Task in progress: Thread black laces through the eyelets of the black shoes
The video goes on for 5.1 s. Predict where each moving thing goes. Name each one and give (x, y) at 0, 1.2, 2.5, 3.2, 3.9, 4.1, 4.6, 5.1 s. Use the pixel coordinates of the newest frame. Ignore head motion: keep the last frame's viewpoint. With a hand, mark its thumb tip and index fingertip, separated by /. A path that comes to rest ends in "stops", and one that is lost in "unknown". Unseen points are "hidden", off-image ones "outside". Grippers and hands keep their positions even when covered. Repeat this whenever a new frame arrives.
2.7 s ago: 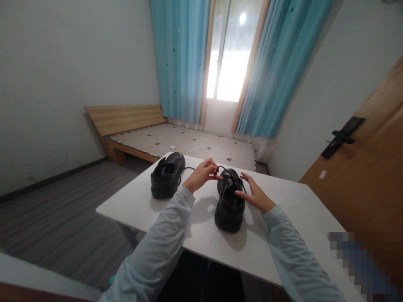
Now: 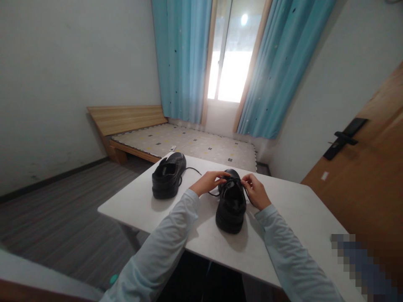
black shoelace: (238, 182) (243, 182) (245, 181) (249, 180) (251, 180) (247, 185) (246, 196) (241, 188)
left hand: (226, 182)/(232, 176) (222, 179)/(228, 176) (222, 179)/(228, 175) (223, 181)/(226, 173) (223, 181)/(226, 174) (222, 179)/(225, 171) (223, 176)/(223, 176) (224, 179)/(224, 178)
right hand: (242, 180)/(242, 182) (245, 179)/(247, 180) (256, 174)/(256, 178) (263, 171)/(265, 174) (259, 173)/(263, 176) (248, 177)/(251, 178) (243, 181)/(248, 172) (234, 192)/(238, 175)

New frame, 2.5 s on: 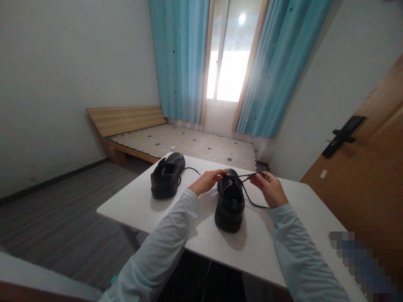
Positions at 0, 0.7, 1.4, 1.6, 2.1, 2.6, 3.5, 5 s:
black shoelace: (246, 180) (250, 179) (251, 179) (247, 184) (247, 194) (242, 187) (237, 181) (231, 180)
right hand: (256, 173)/(257, 176) (264, 169)/(266, 172) (260, 171)/(263, 174) (249, 176)/(251, 176) (243, 180)/(248, 171) (235, 191)/(238, 174) (235, 191)/(238, 174) (239, 192)/(240, 176)

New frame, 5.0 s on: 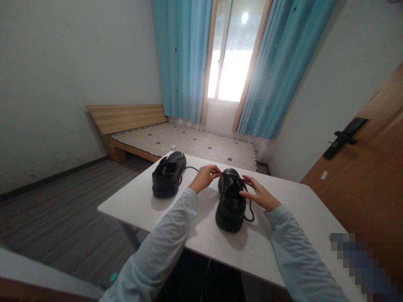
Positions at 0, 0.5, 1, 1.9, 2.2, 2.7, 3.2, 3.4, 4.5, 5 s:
black shoelace: (232, 180) (226, 172) (225, 171) (225, 169) (227, 169) (235, 177) (240, 181) (245, 177) (252, 178) (248, 192)
left hand: (221, 175)/(221, 175) (216, 164)/(214, 165) (215, 160)/(213, 163) (214, 156)/(213, 157) (217, 157)/(216, 157) (233, 177)/(233, 175) (236, 176)/(235, 176) (225, 164)/(226, 167) (224, 176)/(226, 175) (223, 176)/(225, 175)
right hand: (240, 192)/(240, 176) (240, 193)/(241, 177) (239, 193)/(241, 177) (242, 186)/(238, 177) (245, 181)/(239, 173) (239, 188)/(236, 176) (243, 184)/(242, 183) (257, 175)/(258, 174) (271, 172)/(273, 172) (256, 195)/(255, 196)

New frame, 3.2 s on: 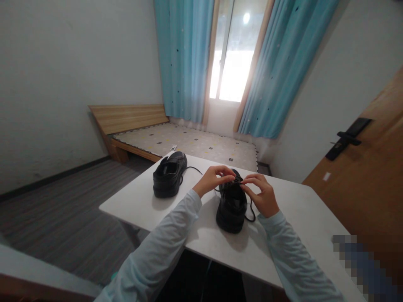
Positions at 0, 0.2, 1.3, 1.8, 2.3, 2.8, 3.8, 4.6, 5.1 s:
black shoelace: (239, 182) (245, 178) (252, 179) (248, 193) (246, 193) (237, 181) (231, 179) (219, 174) (216, 169)
left hand: (235, 177)/(234, 177) (224, 165)/(225, 168) (224, 177)/(225, 176) (223, 177)/(224, 176) (222, 175)/(223, 175) (222, 172)/(221, 173) (220, 176)/(221, 176) (204, 170)/(207, 170) (202, 162)/(203, 162)
right hand: (242, 185)/(242, 184) (257, 176)/(258, 175) (271, 173)/(273, 174) (256, 196)/(255, 198) (239, 185)/(244, 172) (235, 189)/(240, 173) stops

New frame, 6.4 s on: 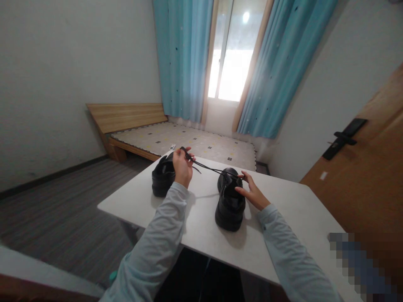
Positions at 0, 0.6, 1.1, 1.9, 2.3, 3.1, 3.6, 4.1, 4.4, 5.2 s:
black shoelace: (203, 165) (215, 174) (215, 170) (208, 163) (200, 158) (187, 163) (187, 175) stops
left hand: (183, 149)/(182, 149) (220, 178)/(220, 172) (217, 170)/(216, 172) (207, 161)/(207, 166) (199, 154)/(200, 159) (200, 159)/(197, 161) (201, 177)/(199, 173) (212, 166)/(212, 164) (235, 187)/(234, 182) (233, 195)/(233, 197)

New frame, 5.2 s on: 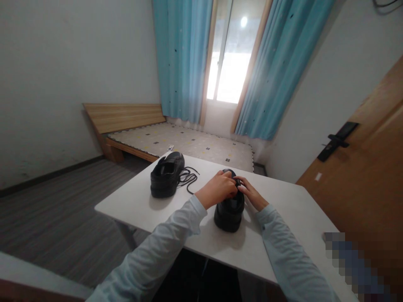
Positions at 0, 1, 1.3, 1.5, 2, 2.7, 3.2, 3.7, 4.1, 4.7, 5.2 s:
gray insole: hidden hidden hidden hidden hidden hidden hidden (235, 190) (233, 206) (232, 209) (233, 211)

